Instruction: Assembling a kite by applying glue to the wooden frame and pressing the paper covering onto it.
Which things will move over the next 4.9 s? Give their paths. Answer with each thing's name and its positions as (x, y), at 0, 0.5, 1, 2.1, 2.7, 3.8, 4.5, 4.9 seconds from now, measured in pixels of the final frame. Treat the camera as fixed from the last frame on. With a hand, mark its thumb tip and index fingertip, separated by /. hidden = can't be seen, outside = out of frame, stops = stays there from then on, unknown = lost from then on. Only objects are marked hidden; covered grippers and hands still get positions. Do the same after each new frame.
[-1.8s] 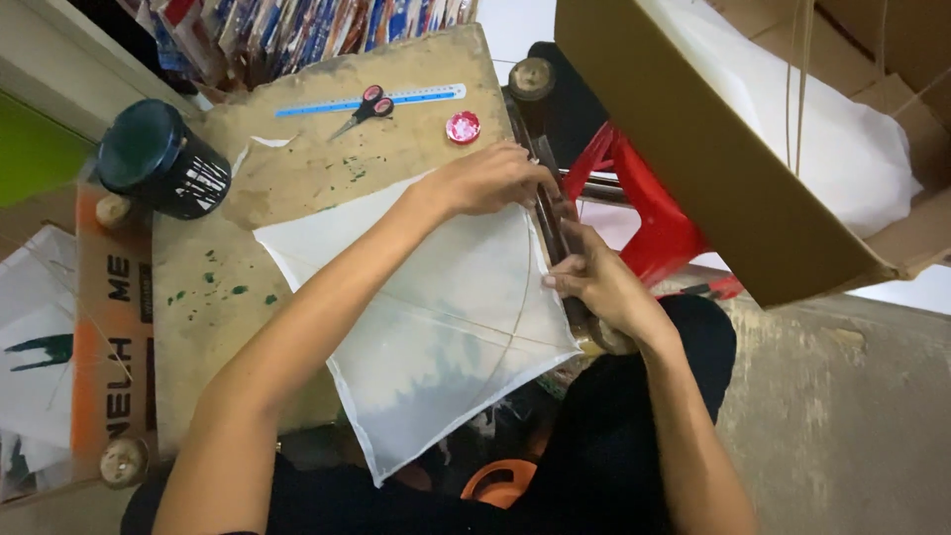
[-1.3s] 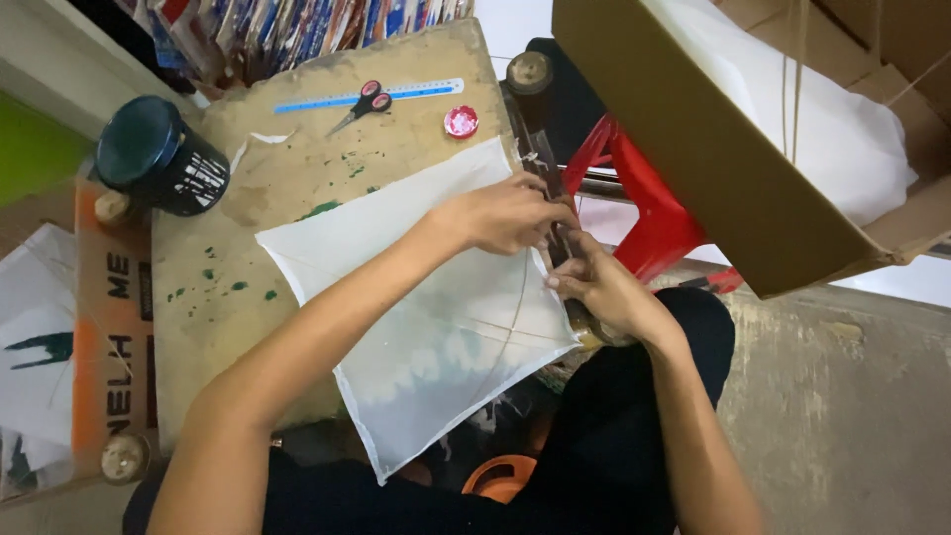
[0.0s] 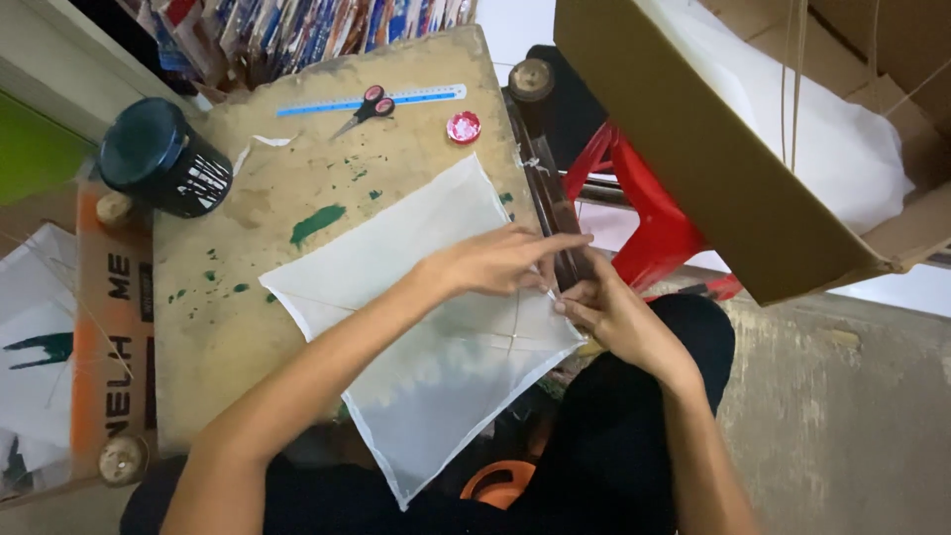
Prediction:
white paper kite with wooden frame: (438, 327) (435, 325) (420, 301) (381, 290) (385, 295) (417, 300) (408, 313) (416, 311)
left hand: (545, 290)/(590, 243) (555, 293)/(591, 241) (545, 297)/(581, 254) (477, 241)/(469, 204) (532, 258)/(519, 237) (427, 151)/(424, 138) (483, 184)/(482, 173) (482, 165)/(482, 154)
right hand: (561, 312)/(573, 245) (565, 310)/(587, 252) (576, 317)/(594, 280) (503, 235)/(483, 214) (528, 206)/(534, 180) (464, 147)/(472, 125) (514, 180)/(506, 163) (560, 249)/(560, 230)

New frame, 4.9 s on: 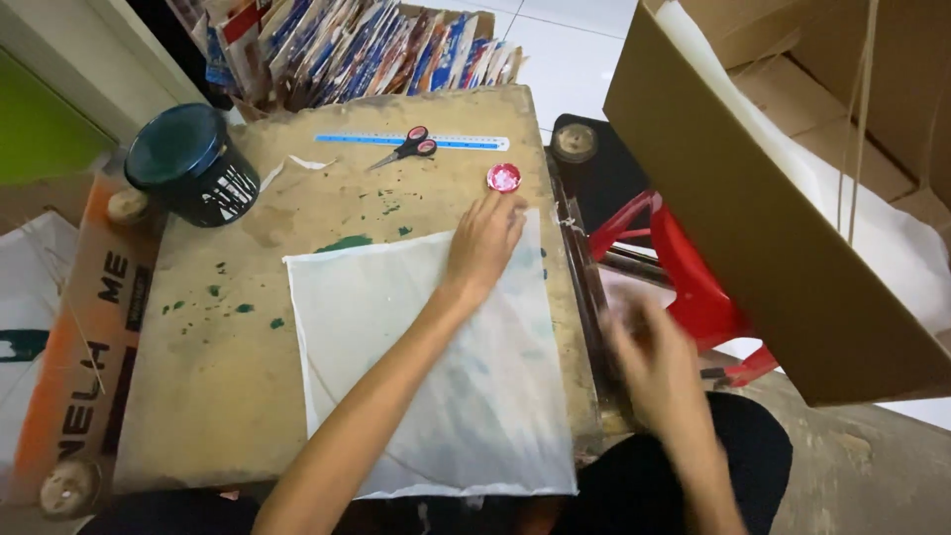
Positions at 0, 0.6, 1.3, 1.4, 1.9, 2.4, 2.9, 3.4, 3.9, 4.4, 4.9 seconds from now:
white paper kite with wooden frame: (434, 364) (456, 315) (443, 316) (441, 316) (454, 318) (454, 320) (456, 337) stops
left hand: (523, 220)/(524, 209) (594, 379)/(591, 369) (590, 428)/(592, 413) (592, 427)/(592, 417) (590, 435)/(592, 432) (589, 454)/(597, 423) (555, 307)/(541, 306) (563, 282)/(561, 270) (557, 293)/(551, 295) (462, 172)/(462, 164) (495, 191)/(483, 127)
right hand: (606, 320)/(604, 299) (599, 424)/(604, 400) (608, 445)/(619, 426) (608, 448)/(621, 427) (610, 453)/(622, 425) (617, 434)/(631, 400) (571, 308)/(577, 284) (595, 285)/(591, 252) (578, 307)/(572, 275) (511, 174)/(501, 170) (502, 179)/(495, 180)

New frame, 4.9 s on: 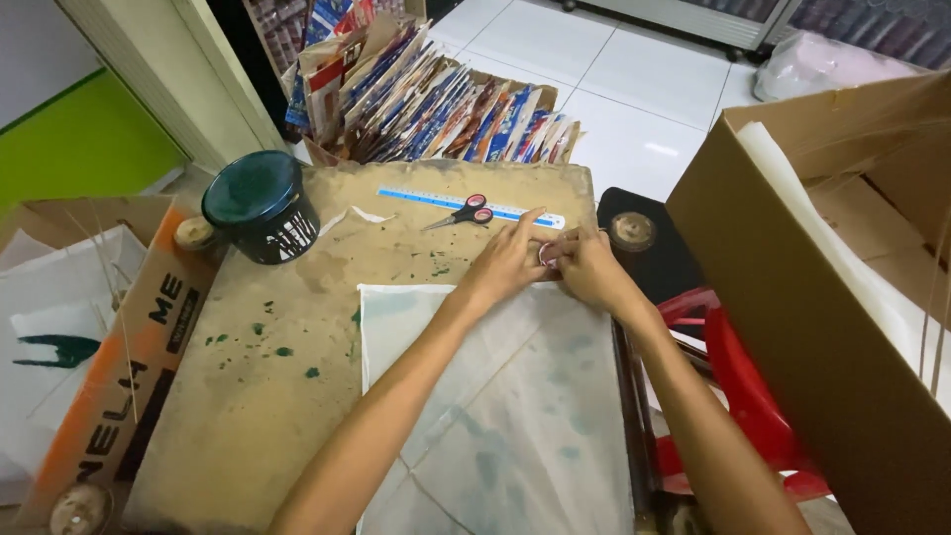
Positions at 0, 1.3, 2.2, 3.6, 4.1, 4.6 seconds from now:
white paper kite with wooden frame: (493, 409) (493, 409) (493, 409) (493, 409) (493, 409) (488, 430)
small red glue cap: (548, 256) (570, 356) stops
left hand: (545, 273)/(543, 211) (561, 376)/(569, 319) (561, 379)/(560, 320) (568, 373)/(574, 333) (565, 375)/(567, 332) (595, 345)/(588, 309)
right hand: (552, 260)/(544, 259) (613, 393)/(594, 368) (575, 391)/(581, 384) (589, 384)/(587, 378) (590, 389)/(576, 378) (644, 337)/(637, 307)

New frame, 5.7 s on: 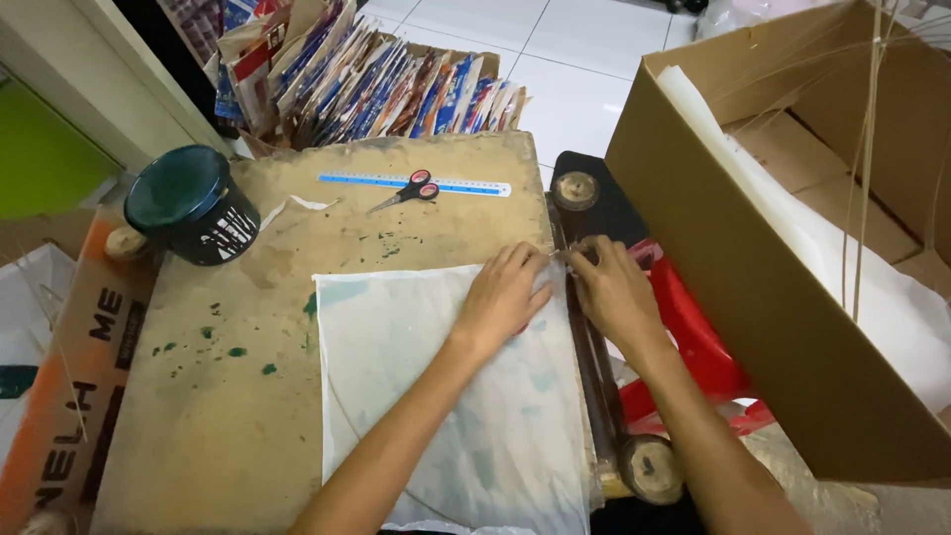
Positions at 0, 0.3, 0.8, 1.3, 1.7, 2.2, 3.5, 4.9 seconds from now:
left hand: (551, 287)/(547, 263) (553, 287)/(549, 262) (547, 283)/(548, 261) (546, 267)/(544, 251) (543, 258)/(548, 242) (547, 258)/(552, 247) (532, 252)/(532, 236) (503, 354)/(503, 273)
right hand: (581, 279)/(570, 267) (586, 278)/(569, 266) (584, 294)/(571, 287) (583, 266)/(577, 236) (570, 263)/(570, 232) (561, 267)/(566, 233) (571, 263)/(572, 224) (590, 281)/(561, 256)

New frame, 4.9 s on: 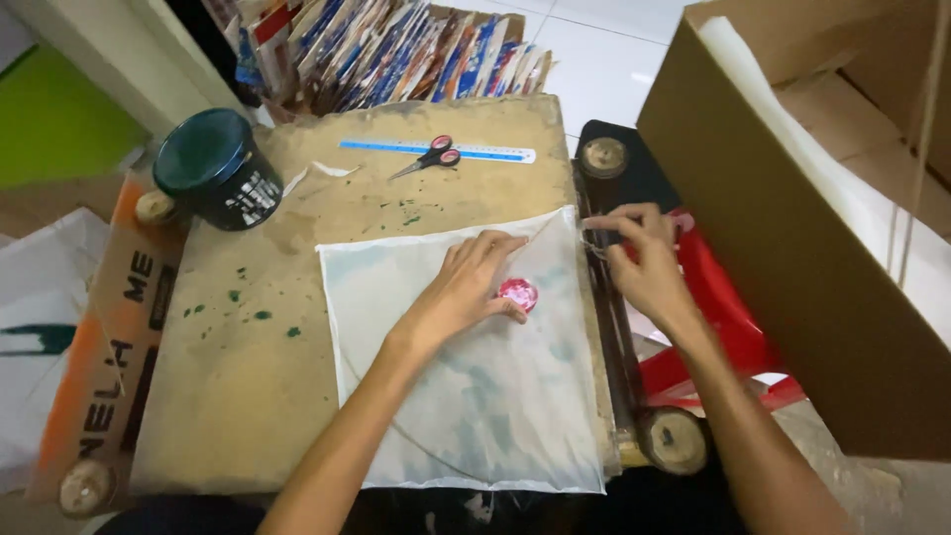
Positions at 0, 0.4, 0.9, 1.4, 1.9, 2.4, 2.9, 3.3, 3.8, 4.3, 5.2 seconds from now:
left hand: (525, 323)/(526, 241) (528, 339)/(533, 264) (568, 267)/(560, 223) (569, 271)/(557, 222) (566, 279)/(558, 224) (571, 279)/(556, 224) (574, 279)/(559, 222) (574, 279)/(559, 222) (570, 278)/(555, 220) (547, 259)/(536, 193) (509, 310)/(511, 235)
right hand: (617, 251)/(587, 224) (603, 253)/(581, 230) (601, 249)/(578, 225) (605, 259)/(587, 253) (595, 257)/(588, 262) (598, 245)/(568, 232) (607, 250)/(577, 234) (604, 264)/(574, 249) (617, 267)/(588, 252) (607, 278)/(583, 243) (572, 297)/(546, 295)

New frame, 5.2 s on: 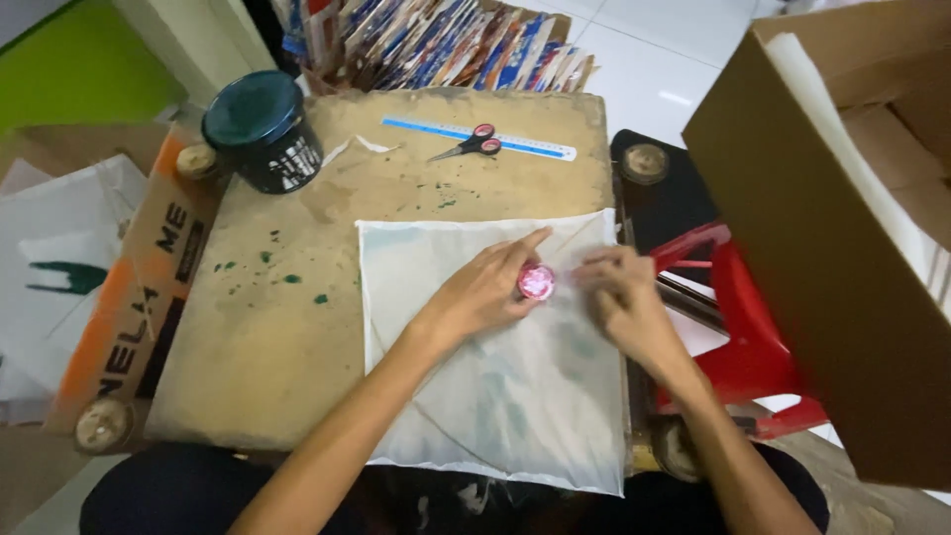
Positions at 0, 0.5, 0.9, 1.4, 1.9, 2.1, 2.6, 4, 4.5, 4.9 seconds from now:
left hand: (535, 304)/(547, 229) (554, 288)/(561, 230) (606, 304)/(610, 221) (608, 306)/(615, 219) (617, 294)/(606, 200) (545, 319)/(544, 224) (535, 306)/(546, 234) (543, 292)/(537, 269) (609, 316)/(600, 234) (604, 317)/(593, 234)
right hand: (601, 297)/(576, 292) (645, 299)/(619, 274) (630, 295)/(602, 278) (620, 297)/(605, 270) (636, 289)/(606, 261) (589, 304)/(560, 288) (566, 301)/(557, 299) (650, 321)/(617, 295) (614, 301)/(595, 278) (591, 314)/(598, 279)

